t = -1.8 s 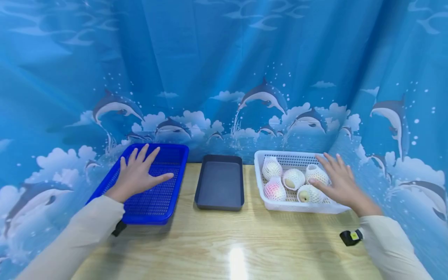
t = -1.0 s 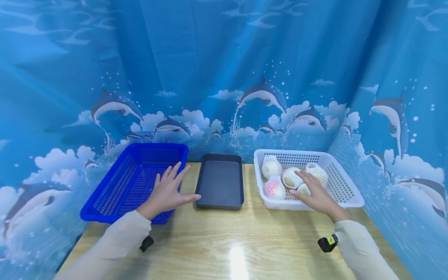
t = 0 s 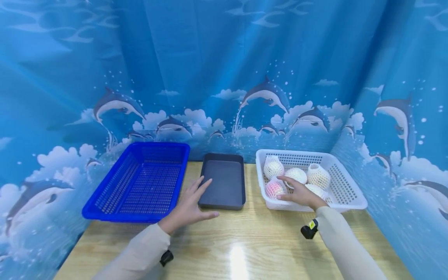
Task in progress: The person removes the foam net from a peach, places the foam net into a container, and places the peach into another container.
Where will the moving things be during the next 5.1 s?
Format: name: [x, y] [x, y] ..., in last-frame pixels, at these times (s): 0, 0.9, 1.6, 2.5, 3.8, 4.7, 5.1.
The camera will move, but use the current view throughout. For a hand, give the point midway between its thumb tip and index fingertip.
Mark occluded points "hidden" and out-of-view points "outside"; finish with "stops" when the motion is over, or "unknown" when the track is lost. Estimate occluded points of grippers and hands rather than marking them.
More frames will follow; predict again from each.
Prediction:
pink and cream peach: [275, 191] [276, 190] [275, 190] [281, 186] [263, 194] [234, 221] [230, 224]
white foam net: [275, 189] [276, 189] [275, 189] [281, 186] [263, 194] [233, 220] [230, 224]
left hand: [216, 196] [217, 207] [215, 209] [213, 209] [213, 211] stops
right hand: [277, 187] [273, 187] [273, 189] [279, 184] [261, 192] [232, 219] [228, 223]

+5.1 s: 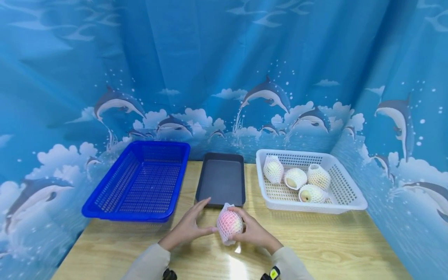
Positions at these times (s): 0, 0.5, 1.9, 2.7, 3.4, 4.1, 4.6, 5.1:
left hand: [213, 213] [214, 214] [214, 215] [214, 216] [209, 214] [203, 216] [203, 217] unknown
right hand: [228, 223] [228, 221] [230, 221] [230, 221] [244, 215] [267, 217] [269, 218] [264, 217]

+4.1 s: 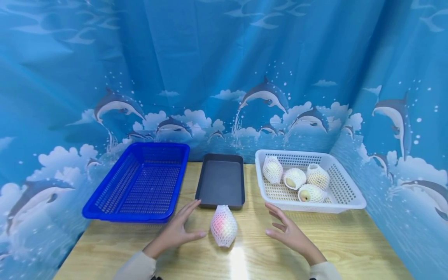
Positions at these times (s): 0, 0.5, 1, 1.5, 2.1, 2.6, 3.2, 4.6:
right hand: [266, 217] [268, 217] [263, 217] [247, 218] [226, 220] [221, 217] [226, 218] [231, 222]

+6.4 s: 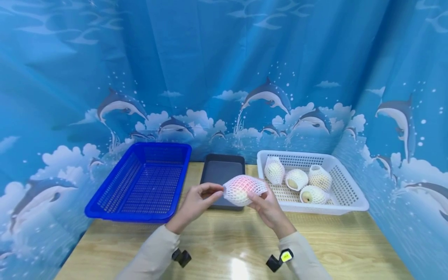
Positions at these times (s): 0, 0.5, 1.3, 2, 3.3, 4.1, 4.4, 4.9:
pink and cream peach: [242, 191] [241, 191] [238, 193] [235, 194] [231, 196] [229, 198] stops
white foam net: [244, 191] [244, 191] [241, 193] [238, 193] [236, 196] stops
right hand: [249, 187] [249, 187] [246, 188] [242, 190] [236, 194] [237, 195] stops

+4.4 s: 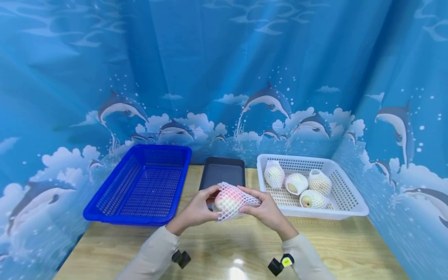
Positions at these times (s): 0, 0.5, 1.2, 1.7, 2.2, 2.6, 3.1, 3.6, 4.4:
pink and cream peach: [228, 201] [227, 200] [224, 199] [219, 196] [214, 193] [210, 191] [200, 187] [187, 187] [160, 188]
white foam net: [235, 201] [235, 200] [235, 199] [235, 199] [237, 198] [237, 198] [240, 196] [239, 192] [233, 189]
left hand: [224, 202] [224, 201] [222, 197] [219, 196] [215, 191] [209, 189] [199, 184] [186, 185] [157, 185]
right hand: [238, 198] [241, 198] [243, 199] [245, 199] [248, 198] [251, 197] [252, 193] [251, 189] [243, 187]

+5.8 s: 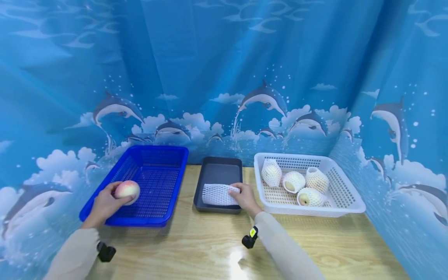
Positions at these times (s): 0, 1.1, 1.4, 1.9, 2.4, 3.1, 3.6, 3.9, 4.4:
pink and cream peach: [127, 193] [133, 197] [134, 198] [132, 199] [130, 199] [128, 202] [126, 202] stops
right hand: [228, 190] [223, 195] [223, 195] [223, 195] [223, 194] [224, 190] [227, 185] [231, 181] [242, 177]

